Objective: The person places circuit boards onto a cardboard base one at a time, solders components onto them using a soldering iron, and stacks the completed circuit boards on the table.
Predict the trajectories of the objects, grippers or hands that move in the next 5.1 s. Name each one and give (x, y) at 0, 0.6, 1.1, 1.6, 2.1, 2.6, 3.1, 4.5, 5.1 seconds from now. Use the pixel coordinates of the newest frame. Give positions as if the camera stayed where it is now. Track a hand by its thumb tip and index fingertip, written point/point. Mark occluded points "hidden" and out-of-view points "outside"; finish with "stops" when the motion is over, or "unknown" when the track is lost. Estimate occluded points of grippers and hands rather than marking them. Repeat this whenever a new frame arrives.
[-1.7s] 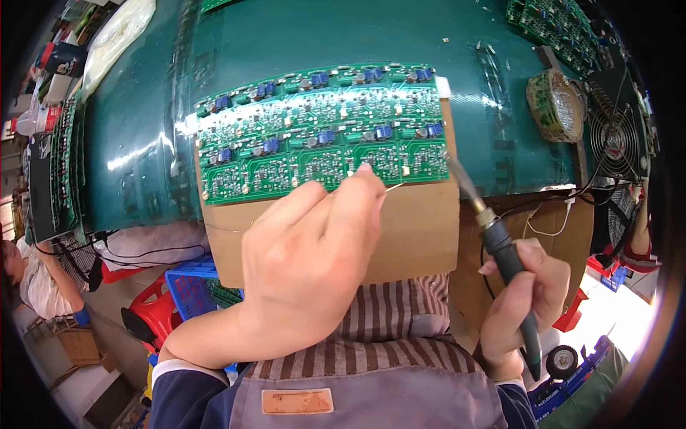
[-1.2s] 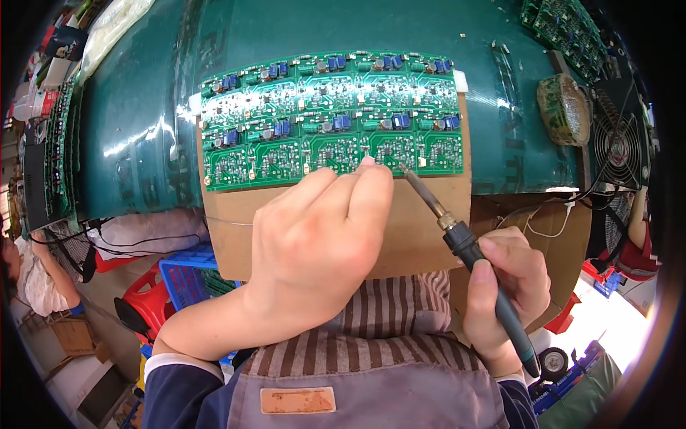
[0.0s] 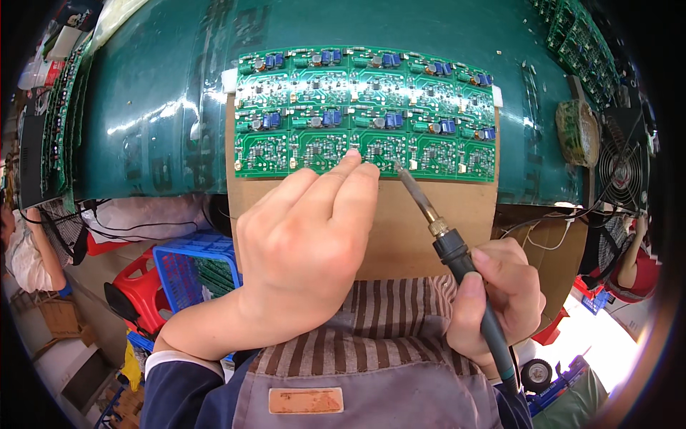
soldering iron: (456, 255) (448, 265) (400, 250) (399, 256) (370, 259) (339, 246) (483, 222) hidden hidden
thin solder wire: (383, 174) (355, 172) (327, 168) (333, 176) (265, 171) (270, 175) (275, 184) hidden hidden
brown cardboard base: (377, 187) (377, 187) (377, 187) (377, 187) (377, 187) (377, 187) (377, 187) (360, 178) (345, 62)
left hand: (352, 187)/(363, 170) (330, 193)/(338, 172) (309, 190)/(314, 176) (312, 195)/(317, 177) (249, 184)/(249, 172) (258, 191)/(253, 175) (258, 198)/(257, 185) (217, 225)/(249, 163) (250, 80)/(235, 42)
right hand: (457, 274)/(473, 257) (449, 287)/(471, 265) (408, 268)/(421, 254) (409, 275)/(421, 260) (385, 279)/(397, 261) (357, 268)/(361, 250) (500, 241)/(510, 222) unknown

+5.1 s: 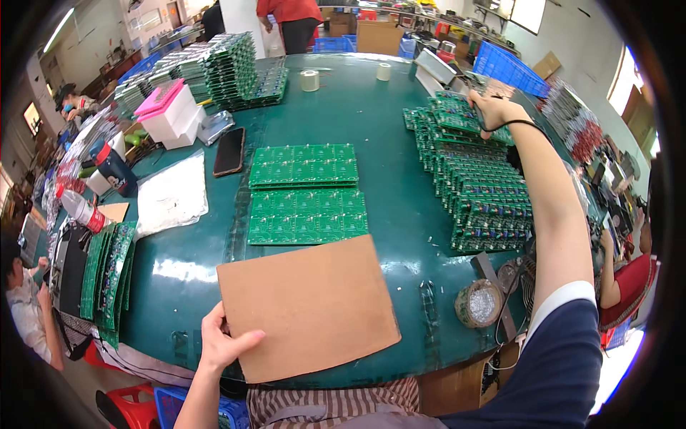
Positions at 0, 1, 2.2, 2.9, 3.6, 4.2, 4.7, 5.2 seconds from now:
soldering iron: (477, 110) (407, 132) (378, 150) (441, 209) (425, 330) (420, 345) (419, 378) (320, 385)
thin solder wire: hidden (217, 185) hidden hidden hidden (256, 359) stops
brown cardboard base: (309, 308) (309, 117) (310, 151) (310, 197) (330, 369) (328, 376) (320, 383) (320, 383)
green circuit board panel: (303, 164) (303, 164) hidden hidden (326, 334) (324, 342) (319, 347) (319, 347)
left hand: (258, 330)/(247, 300) (252, 121)/(251, 112) (270, 162)/(260, 157) (233, 242)/(236, 224) (250, 357)/(258, 352) (248, 376)/(260, 362) (239, 361)/(249, 346) (261, 358)/(258, 355)
right hand: (489, 139)/(475, 105) (376, 127)/(399, 121) (360, 149)/(373, 143) (399, 213)/(429, 202) (406, 360)/(415, 352) (420, 373)/(410, 367) (417, 425)/(419, 375) (317, 392)/(324, 376)

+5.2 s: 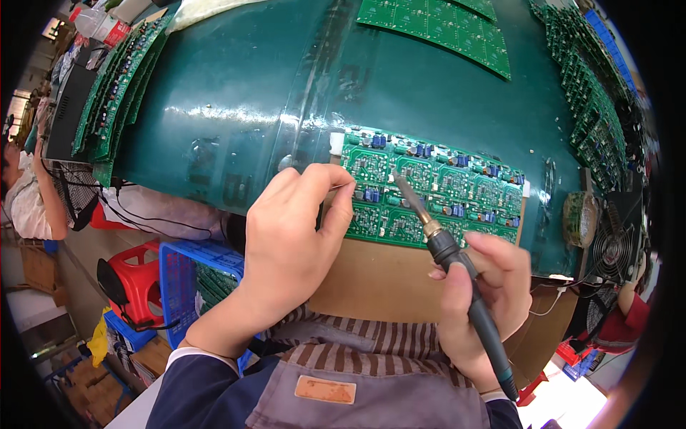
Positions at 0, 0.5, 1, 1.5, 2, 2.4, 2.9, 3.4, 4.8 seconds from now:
soldering iron: (448, 253) (426, 246) (417, 246) (473, 261) (463, 254) (461, 253) (499, 264) (495, 262) (540, 267)
thin solder wire: (343, 187) (362, 182) (365, 182) (407, 197) (410, 192) (413, 191) (452, 201) (452, 202) (515, 215)
left hand: (344, 190)/(342, 182) (347, 185)/(349, 179) (350, 186)/(354, 178) (387, 207)/(395, 195) (389, 201)/(401, 189) (393, 202)/(403, 191) (425, 215)/(442, 202) (425, 212)/(441, 202) (489, 230)/(497, 225)
right hand: (438, 267)/(460, 238) (422, 258)/(446, 248) (417, 257)/(436, 248) (470, 274)/(493, 265) (460, 267)/(484, 258) (460, 268)/(483, 256) (497, 276)/(517, 265) (492, 273)/(514, 263) (541, 276)/(553, 272)

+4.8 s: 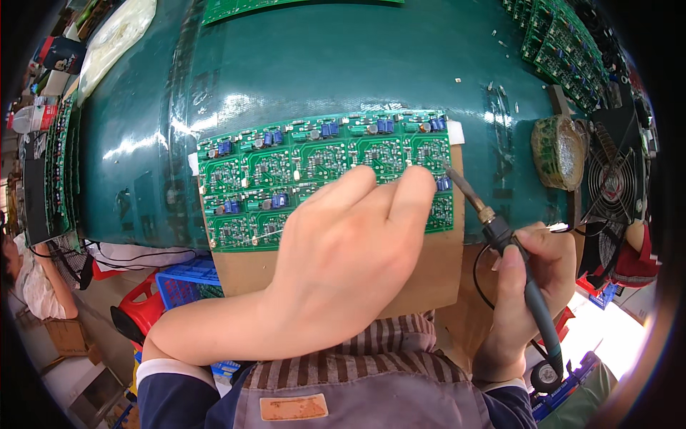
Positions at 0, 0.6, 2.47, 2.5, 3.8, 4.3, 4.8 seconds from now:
soldering iron: (501, 236) (493, 233) (488, 284) (488, 286) (478, 296) (572, 234) (492, 291)
thin solder wire: (437, 177) (438, 175) (434, 228) (436, 229) (390, 239) (441, 235) (429, 235)
left hand: (403, 204)/(408, 199) (407, 190)/(413, 180) (403, 235)/(414, 228) (404, 235)/(416, 228) (358, 250)/(371, 241) (404, 252)/(419, 241) (391, 244)/(405, 239)
right hand: (503, 250)/(522, 240) (496, 247)/(515, 235) (488, 296)/(505, 284) (487, 296)/(505, 285) (482, 307)/(503, 295) (569, 248)/(576, 240) (486, 309)/(511, 292)

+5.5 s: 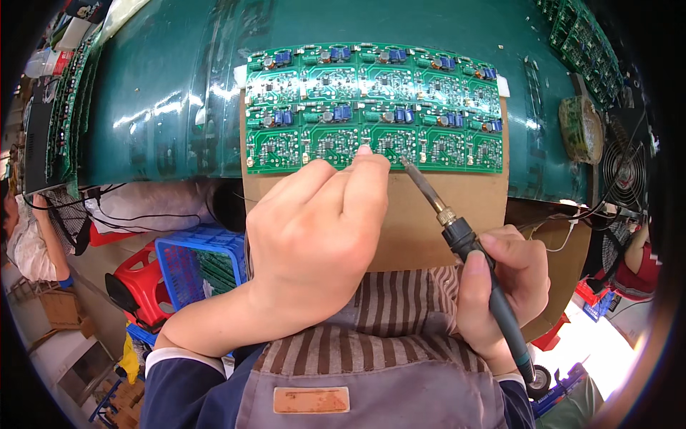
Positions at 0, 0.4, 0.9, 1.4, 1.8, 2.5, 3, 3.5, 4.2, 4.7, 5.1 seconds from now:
soldering iron: (463, 240) (468, 246) (421, 244) (415, 252) (377, 244) (361, 248) (606, 187) (483, 118) outside hidden hidden
thin solder wire: (392, 164) (400, 171) (332, 166) (344, 173) (276, 161) (292, 172) (266, 182) (259, 175) hidden hidden hidden
brown cardboard base: (390, 180) (390, 180) (390, 180) (390, 180) (390, 180) (390, 180) (390, 180) (366, 179) (385, 156) (397, 173) (387, 83)
green circuit board panel: (375, 107) (375, 107) (375, 107) (375, 107) (375, 107) (375, 107) (375, 107) (374, 110) outside hidden hidden
left hand: (362, 180)/(375, 167) (365, 186)/(381, 169) (310, 184)/(315, 165) (315, 192)/(323, 176) (269, 178)/(265, 163) (275, 197)/(278, 175) (251, 193)/(249, 181) (251, 182)/(247, 152) (214, 172)/(225, 104) (242, 199)/(257, 135) (254, 82)/(256, 67)
right hand: (465, 256)/(487, 240) (468, 262)/(492, 249) (421, 260)/(446, 249) (417, 264)/(440, 256) (379, 261)/(403, 252) (367, 262)/(390, 258) (602, 193)/(607, 192) (437, 192)/(470, 151) (560, 41)/(565, 15) unknown

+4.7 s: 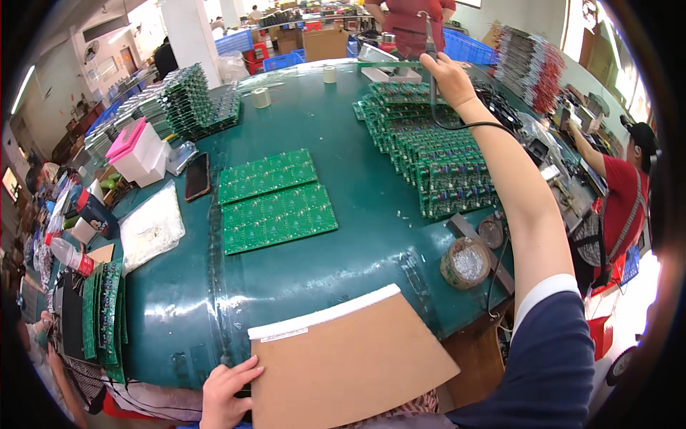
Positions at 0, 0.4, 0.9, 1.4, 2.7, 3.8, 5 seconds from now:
soldering iron: (432, 54) (439, 96) (420, 133) (336, 132) (345, 140) (422, 323) (323, 373)
thin solder wire: hidden hidden hidden (191, 221) (202, 223) hidden (263, 361)
brown cardboard base: (343, 365) (320, 318) (277, 232) (252, 134) (267, 148) (335, 378) (306, 380)
green circuit board panel: (391, 65) (406, 89) (409, 94) (409, 94) (409, 94) hidden hidden
green circuit board panel: (267, 175) (267, 175) (267, 175) (267, 175) (274, 187) (326, 345) (299, 349)
left hand: (258, 395)/(259, 366) (249, 338)/(248, 331) (209, 274)/(215, 265) (207, 155)/(207, 153) (224, 168)/(221, 169) (263, 377)/(257, 386) (263, 364)/(260, 355)
right hand: (434, 71)/(422, 59) (440, 99)/(433, 92) (397, 123)/(406, 131) (307, 143)/(325, 126) (315, 144)/(332, 133) (423, 350)/(416, 341) (327, 385)/(330, 366)

